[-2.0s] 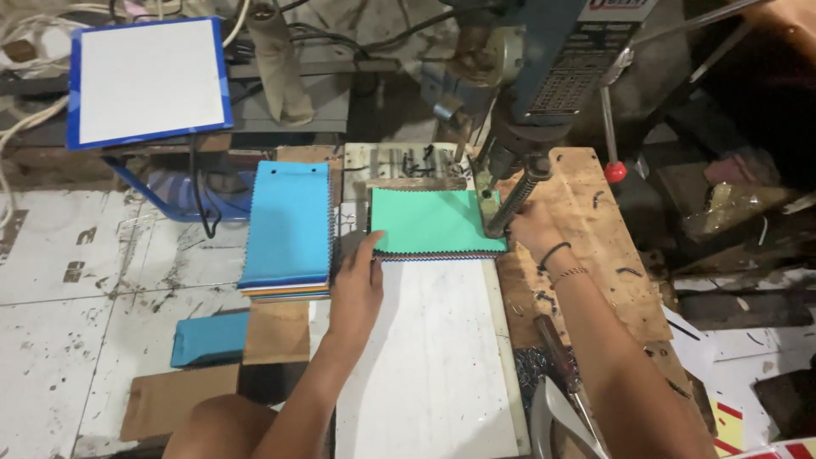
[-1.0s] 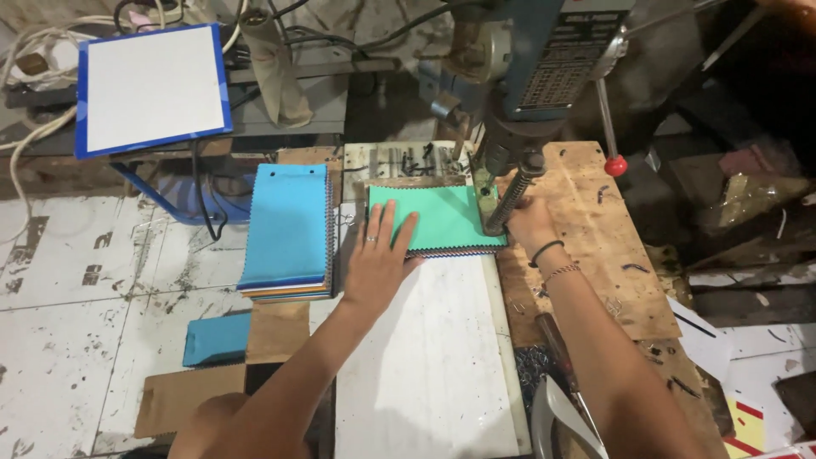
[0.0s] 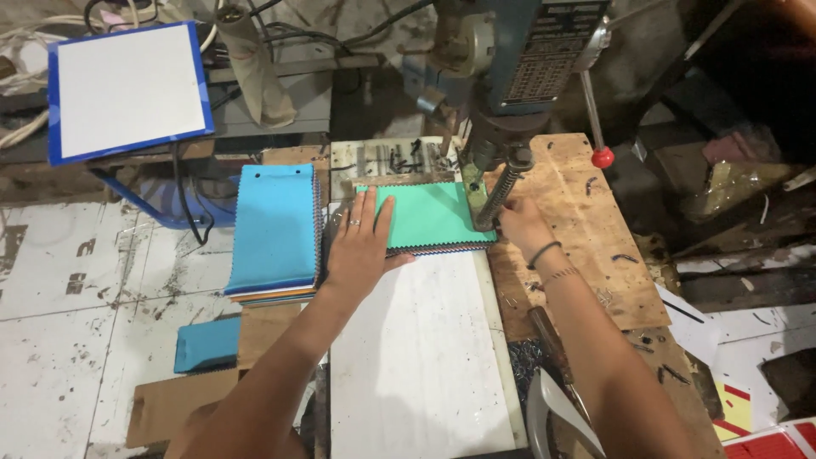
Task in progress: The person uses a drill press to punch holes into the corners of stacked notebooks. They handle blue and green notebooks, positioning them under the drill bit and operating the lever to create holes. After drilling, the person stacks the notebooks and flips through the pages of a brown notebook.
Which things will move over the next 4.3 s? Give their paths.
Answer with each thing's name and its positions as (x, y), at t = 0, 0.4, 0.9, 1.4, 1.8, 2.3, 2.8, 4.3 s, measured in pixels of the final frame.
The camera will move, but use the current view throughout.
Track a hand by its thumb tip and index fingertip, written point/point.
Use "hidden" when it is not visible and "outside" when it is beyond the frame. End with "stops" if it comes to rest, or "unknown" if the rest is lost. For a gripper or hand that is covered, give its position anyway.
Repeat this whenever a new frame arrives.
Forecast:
drill press feed lever with red knobs: (594, 48) (594, 48) (594, 48) (594, 48) (594, 48) (594, 48) (594, 48) (620, 22)
right hand: (492, 212)/(490, 216) (480, 220)/(483, 219) (482, 220)/(483, 218) (492, 217)/(494, 216) (486, 219)/(488, 216) (486, 219)/(487, 212) outside outside

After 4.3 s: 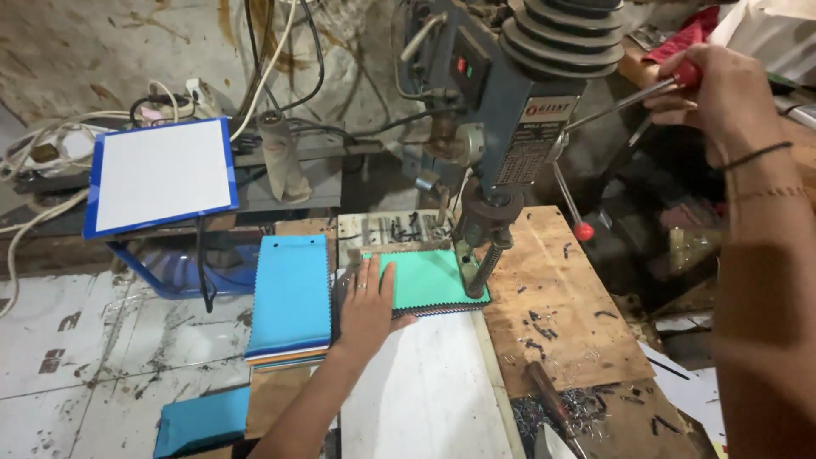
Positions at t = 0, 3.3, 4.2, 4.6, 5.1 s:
drill press feed lever with red knobs: (574, 130) (577, 146) (570, 149) stops
beige cylindrical tube: (283, 159) (355, 210) (421, 257) stops
left hand: (417, 322)/(390, 263) (333, 234)/(332, 192) (405, 276)/(407, 237) (398, 269)/(407, 237) (395, 265)/(410, 238)
right hand: (687, 64)/(660, 70) (610, 139)/(640, 171) (602, 149)/(627, 187) stops

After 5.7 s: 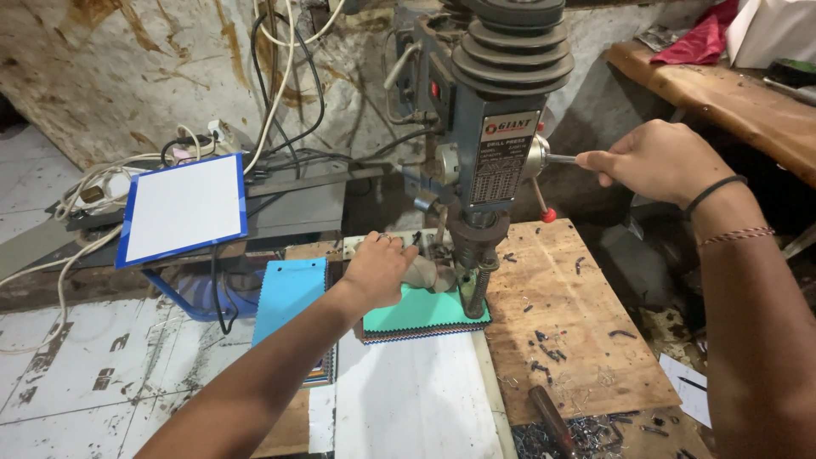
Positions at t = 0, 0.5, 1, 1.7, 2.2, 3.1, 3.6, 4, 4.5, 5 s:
beige cylindrical tube: (421, 272) (421, 272) (422, 272) (387, 254) (285, 187) (292, 192) stops
left hand: (395, 280)/(410, 251) (395, 277)/(411, 250) (392, 276)/(409, 252) (371, 278)/(373, 243) (312, 205)/(286, 193) (406, 297)/(391, 258) (428, 339)/(390, 282) stops
right hand: (580, 156)/(610, 194) (581, 156)/(609, 194) (581, 156)/(611, 194) (577, 157)/(610, 192) (575, 162)/(615, 202) (584, 185)/(619, 208) (583, 186)/(613, 205) (592, 186)/(599, 204) (595, 189)/(626, 218) (595, 195)/(618, 222)

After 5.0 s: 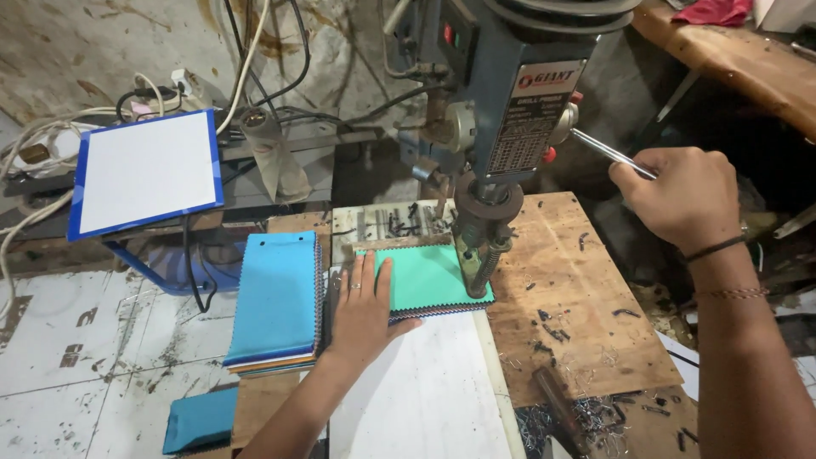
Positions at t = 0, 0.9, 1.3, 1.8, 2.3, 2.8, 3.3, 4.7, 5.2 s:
right hand: (621, 166)/(644, 197) (613, 169)/(627, 182) (612, 171)/(628, 186) (611, 170)/(624, 186) (605, 176)/(638, 210) (612, 191)/(639, 213) (616, 185)/(632, 217) (588, 178)/(616, 218) (577, 185)/(621, 215)

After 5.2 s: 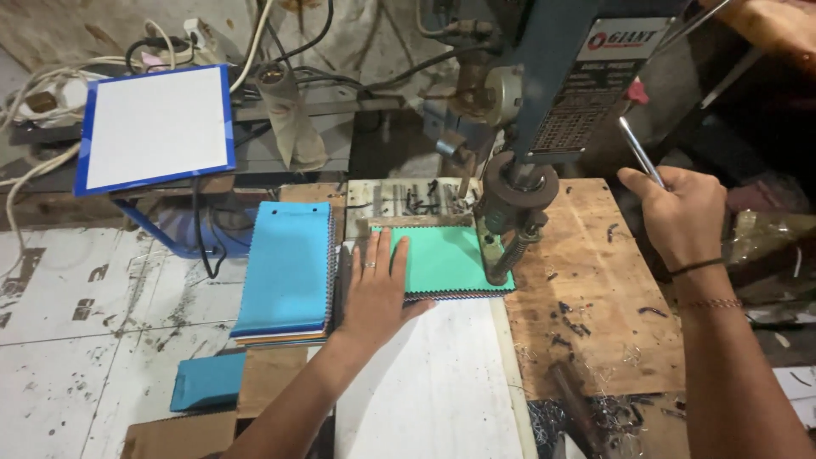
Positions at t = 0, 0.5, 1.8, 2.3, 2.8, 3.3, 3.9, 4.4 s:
right hand: (623, 170)/(674, 207) (617, 158)/(619, 198) (621, 159)/(617, 188) (618, 157)/(614, 187) (616, 155)/(614, 187) (611, 161)/(617, 198) (603, 160)/(600, 195) (604, 160)/(599, 195)

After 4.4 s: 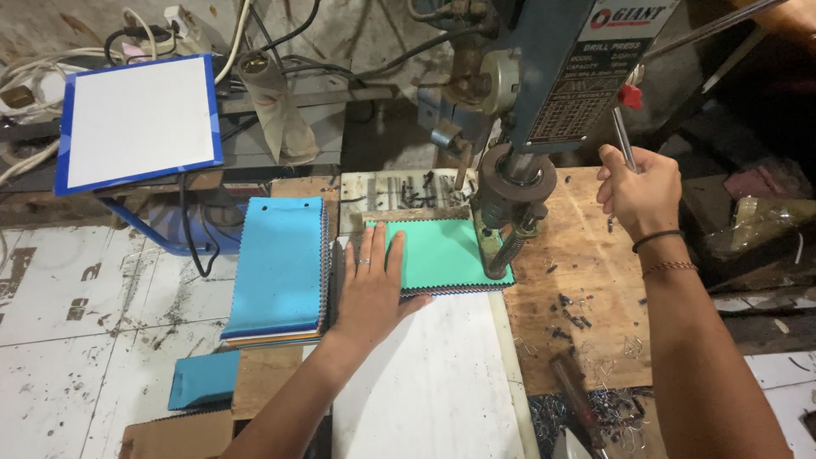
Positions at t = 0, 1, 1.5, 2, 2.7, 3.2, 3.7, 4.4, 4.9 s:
right hand: (605, 149)/(600, 186) (606, 143)/(598, 183) (606, 143)/(598, 181) (606, 138)/(596, 178) (605, 135)/(595, 178) (606, 135)/(597, 177) (604, 133)/(599, 174) (606, 131)/(599, 168) (605, 121)/(604, 165)

